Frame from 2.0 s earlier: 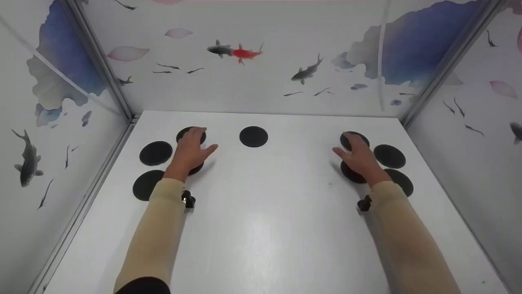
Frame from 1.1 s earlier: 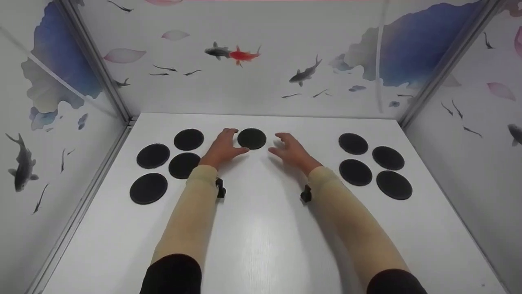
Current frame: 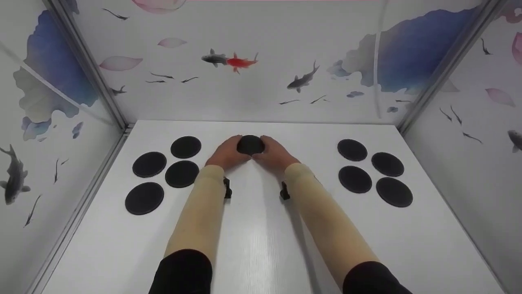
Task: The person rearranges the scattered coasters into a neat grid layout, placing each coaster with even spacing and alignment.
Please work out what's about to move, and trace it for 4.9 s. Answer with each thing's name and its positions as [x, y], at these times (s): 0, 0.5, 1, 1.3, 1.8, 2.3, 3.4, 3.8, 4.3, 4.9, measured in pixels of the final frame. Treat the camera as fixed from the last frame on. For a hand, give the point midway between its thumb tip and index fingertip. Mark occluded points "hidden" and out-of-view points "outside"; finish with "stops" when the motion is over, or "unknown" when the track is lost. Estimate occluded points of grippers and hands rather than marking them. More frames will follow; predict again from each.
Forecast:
round black coaster: [250, 145] [251, 145] [251, 146] [252, 146] [252, 143] [248, 147] [243, 157] [242, 159] [241, 163] [243, 164]
left hand: [251, 147] [251, 147] [254, 149] [254, 149] [253, 148] [248, 149] [242, 160] [242, 162] [243, 166] [244, 169]
right hand: [262, 147] [260, 147] [259, 148] [259, 148] [260, 147] [257, 149] [253, 161] [250, 162] [251, 167] [251, 168]

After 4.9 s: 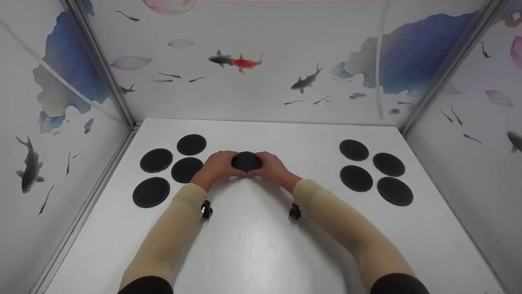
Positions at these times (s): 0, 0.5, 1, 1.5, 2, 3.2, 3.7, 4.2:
left hand: [248, 167] [247, 169] [247, 169] [247, 167] [271, 165] [335, 165] [352, 169] [356, 177]
right hand: [255, 166] [254, 169] [254, 168] [257, 166] [279, 166] [352, 172] [372, 174] [372, 181]

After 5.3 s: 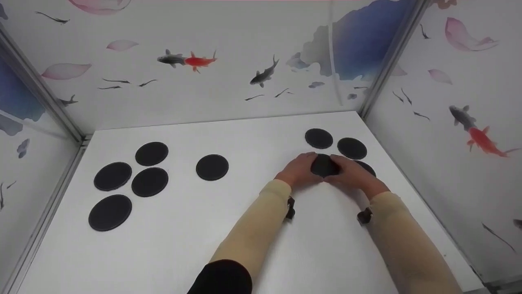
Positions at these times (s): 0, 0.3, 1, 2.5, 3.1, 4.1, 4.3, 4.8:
round black coaster: [325, 166] [325, 166] [325, 166] [298, 158] [282, 156] [259, 154] [255, 155] [248, 155]
left hand: [325, 168] [325, 169] [324, 171] [297, 161] [282, 158] [260, 157] [256, 157] [249, 158]
right hand: [330, 168] [330, 168] [328, 172] [305, 161] [289, 158] [266, 156] [262, 156] [256, 156]

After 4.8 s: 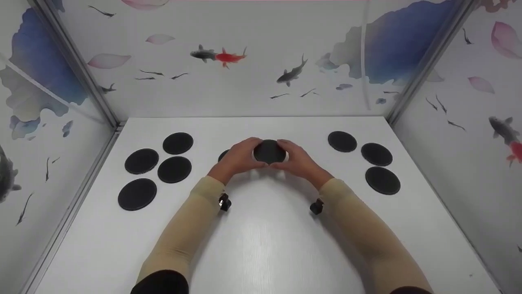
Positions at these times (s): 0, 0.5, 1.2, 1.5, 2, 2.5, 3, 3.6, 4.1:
right hand: [277, 154] [273, 153] [273, 158] [272, 160] [271, 161] [271, 162] [271, 162] [271, 163] [285, 159]

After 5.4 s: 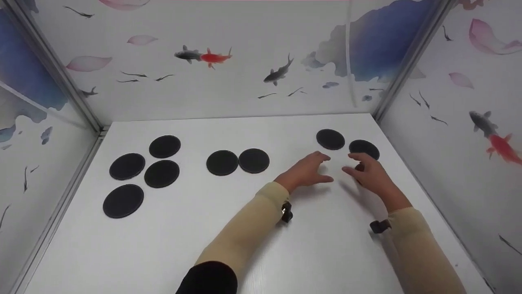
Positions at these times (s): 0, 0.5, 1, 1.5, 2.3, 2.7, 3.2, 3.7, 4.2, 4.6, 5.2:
round black coaster: [370, 176] [370, 176] [370, 176] [371, 176] [372, 177] [372, 177] [367, 173] [356, 169] [343, 164] [329, 161] [308, 156]
left hand: [334, 170] [357, 173] [364, 178] [371, 180] [372, 179] [370, 181] [364, 179] [354, 173] [341, 168] [328, 163] [307, 158]
right hand: [348, 163] [368, 165] [377, 175] [376, 180] [377, 181] [377, 182] [372, 178] [363, 172] [351, 168] [337, 164] [317, 158]

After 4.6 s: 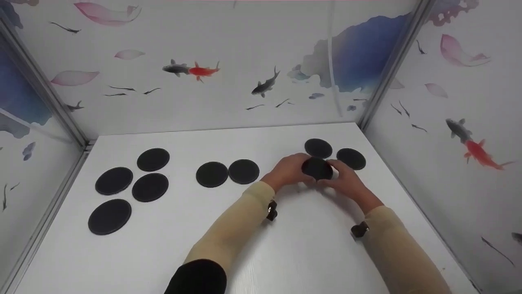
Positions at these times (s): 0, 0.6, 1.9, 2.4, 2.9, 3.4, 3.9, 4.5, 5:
round black coaster: [317, 169] [297, 165] [279, 162] [274, 162] [273, 164] [274, 165] stops
left hand: [316, 172] [296, 168] [278, 165] [273, 165] [273, 167] [274, 169] stops
right hand: [325, 172] [306, 167] [287, 165] [283, 165] [282, 166] [282, 168] [281, 170] stops

